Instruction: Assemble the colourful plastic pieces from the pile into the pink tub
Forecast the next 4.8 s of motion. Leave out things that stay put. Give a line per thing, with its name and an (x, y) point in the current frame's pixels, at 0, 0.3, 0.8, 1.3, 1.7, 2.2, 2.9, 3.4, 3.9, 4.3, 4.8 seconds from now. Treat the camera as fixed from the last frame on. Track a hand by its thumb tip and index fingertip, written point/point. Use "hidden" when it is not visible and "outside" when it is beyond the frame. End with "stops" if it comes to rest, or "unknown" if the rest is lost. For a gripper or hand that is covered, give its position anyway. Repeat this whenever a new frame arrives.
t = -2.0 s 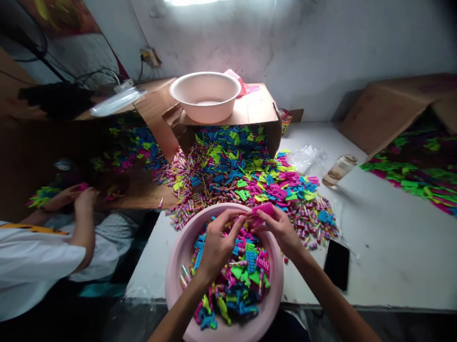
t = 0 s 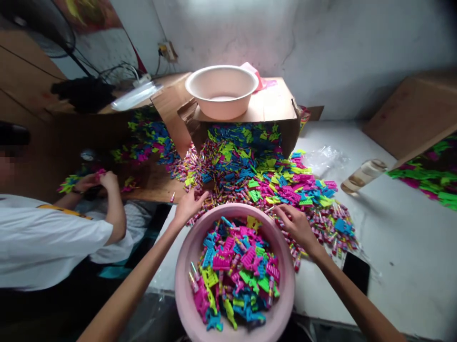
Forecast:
pink plastic toy piece: hidden hidden hidden hidden (273, 195) (275, 204) (272, 220) (270, 229) (271, 235) (273, 236) (258, 238)
handful of striped sticks: hidden hidden (224, 182) (228, 184) (235, 185) (242, 203) (241, 217) (242, 229) (242, 235) (248, 244) (236, 225)
left hand: (213, 196)/(207, 197) (227, 194)/(223, 190) (230, 180)/(229, 179) (234, 176)/(235, 179) (245, 175)/(245, 179) (257, 202)/(256, 206) (256, 220)/(254, 219) (256, 230)/(250, 232) (256, 235)/(249, 238) (255, 239)/(252, 244) (244, 224)/(241, 229)
right hand: (274, 212)/(269, 212) (262, 200)/(260, 196) (271, 198)/(266, 194) (268, 199)/(265, 196) (271, 189)/(270, 193) (271, 207)/(272, 204) (274, 224)/(272, 218) (270, 232)/(268, 228) (270, 241)/(266, 237) (271, 243)/(265, 237) (258, 243)/(254, 239)

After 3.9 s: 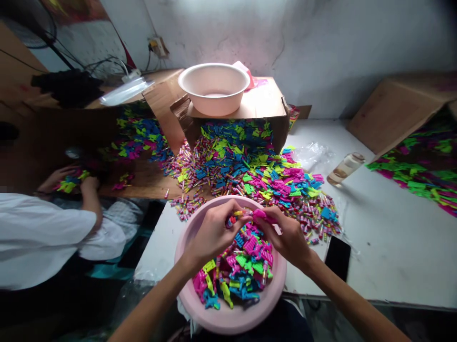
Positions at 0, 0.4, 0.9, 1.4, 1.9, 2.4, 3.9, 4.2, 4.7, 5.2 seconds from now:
pink plastic toy piece: (261, 217) (263, 217) (250, 222) hidden hidden hidden hidden hidden hidden hidden
green plastic toy piece: (248, 187) (248, 187) (248, 187) (247, 176) (262, 199) (259, 214) (266, 220) (264, 220) (262, 222) (264, 229)
handful of striped sticks: (236, 218) (240, 225) (230, 211) (207, 209) (235, 199) (235, 212) (238, 230) (237, 232) (235, 235) (235, 238)
left hand: (248, 216)/(242, 220) (247, 221)/(244, 225) (237, 210)/(235, 215) (208, 199)/(213, 208) (246, 196)/(245, 198) (253, 211)/(253, 210) (252, 226)/(253, 218) (251, 227)/(254, 218) (249, 228)/(251, 220) (249, 231)/(252, 223)
right hand: (260, 221)/(257, 218) (262, 223)/(257, 218) (250, 226)/(246, 224) (248, 182)/(246, 181) (261, 199)/(257, 201) (258, 219)/(258, 221) (261, 227)/(253, 220) (259, 227)/(252, 219) (260, 229)/(251, 223) (261, 234)/(251, 226)

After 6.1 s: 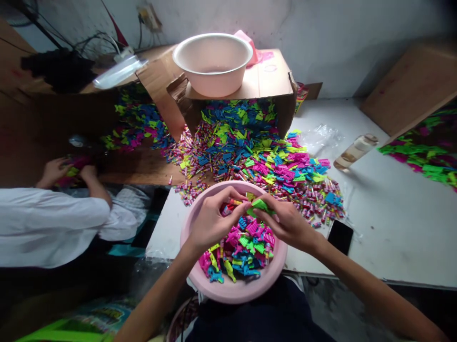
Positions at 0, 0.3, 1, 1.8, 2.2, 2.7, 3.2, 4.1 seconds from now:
green plastic toy piece: (260, 204) (263, 205) (260, 204) (264, 211) (264, 220) (252, 229) (262, 224) (282, 215)
handful of striped sticks: (230, 205) (233, 213) (232, 208) (232, 220) (231, 226) (235, 223) (240, 230) (246, 200)
left hand: (249, 205)/(246, 203) (250, 209)/(250, 203) (250, 209)/(249, 206) (250, 217)/(251, 207) (253, 224)/(254, 218) (252, 220)/(246, 225) (244, 211)/(246, 221) (254, 193)/(257, 194)
right hand: (256, 212)/(254, 212) (257, 212)/(254, 213) (255, 211)/(256, 215) (258, 219)/(257, 221) (262, 231)/(254, 230) (247, 231)/(254, 234) unknown

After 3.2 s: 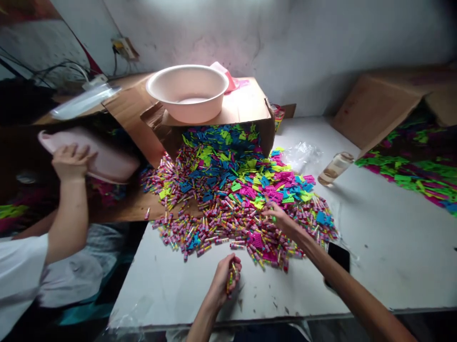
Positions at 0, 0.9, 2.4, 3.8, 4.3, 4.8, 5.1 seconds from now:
green plastic toy piece: (257, 263) (276, 248) (284, 279) (223, 273) stops
yellow plastic toy piece: hidden (261, 225) (257, 257) (203, 260) stops
handful of striped sticks: (232, 276) (235, 244) (222, 295) hidden hidden hidden (207, 288)
left hand: (235, 249)/(238, 261) (244, 236)/(247, 234) (234, 290)/(236, 281) unknown

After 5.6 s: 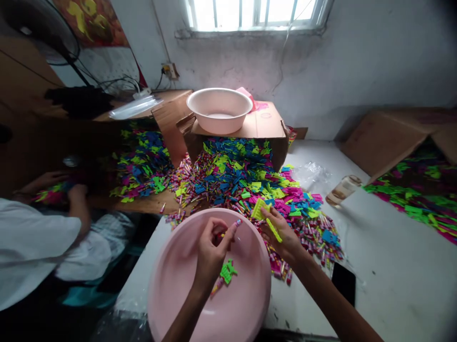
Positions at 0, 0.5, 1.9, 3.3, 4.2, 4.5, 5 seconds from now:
yellow plastic toy piece: (259, 210) (261, 241) (260, 256) hidden (209, 280) stops
yellow plastic toy piece: (274, 231) (274, 279) (276, 297) (262, 258) (228, 317) stops
handful of striped sticks: (221, 234) (227, 248) (225, 259) (237, 266) hidden hidden hidden
left hand: (235, 229)/(228, 232) (243, 245)/(243, 245) (241, 256)/(241, 257) (246, 266)/(250, 258) (227, 225)/(229, 224) (250, 215)/(261, 215) (266, 236)/(283, 235)
right hand: (262, 207)/(262, 209) (256, 243)/(256, 246) (252, 262)/(253, 263) (255, 264)/(256, 260) (272, 220)/(267, 218) (270, 212)/(270, 199) (278, 203)/(273, 197)

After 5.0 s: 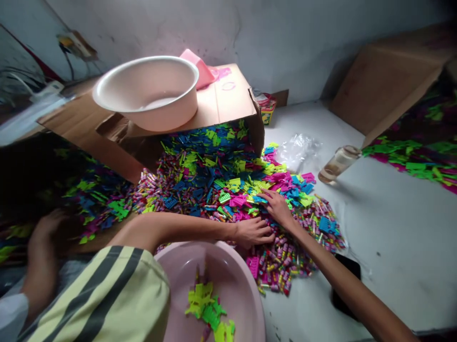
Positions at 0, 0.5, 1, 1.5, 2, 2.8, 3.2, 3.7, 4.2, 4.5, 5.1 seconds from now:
blue plastic toy piece: hidden (278, 199) (261, 203) (266, 214) (252, 235) (246, 288) (238, 310) (227, 317) (232, 328) stops
handful of striped sticks: hidden (253, 209) (242, 216) (235, 225) (218, 265) outside outside outside outside outside outside
left hand: (254, 248)/(274, 243) (259, 211)/(257, 213) (244, 197)/(250, 203) (248, 207)/(245, 210) (242, 251)/(239, 242) outside outside outside (188, 339)/outside (207, 317)/(218, 317) (212, 304)/(220, 301)
right hand: (263, 202)/(257, 196) (276, 197)/(274, 203) (265, 205)/(257, 212) (265, 225)/(271, 216) (252, 260)/(254, 251) outside outside outside (254, 274)/(249, 266) (251, 277)/(243, 269) (254, 272)/(255, 258)

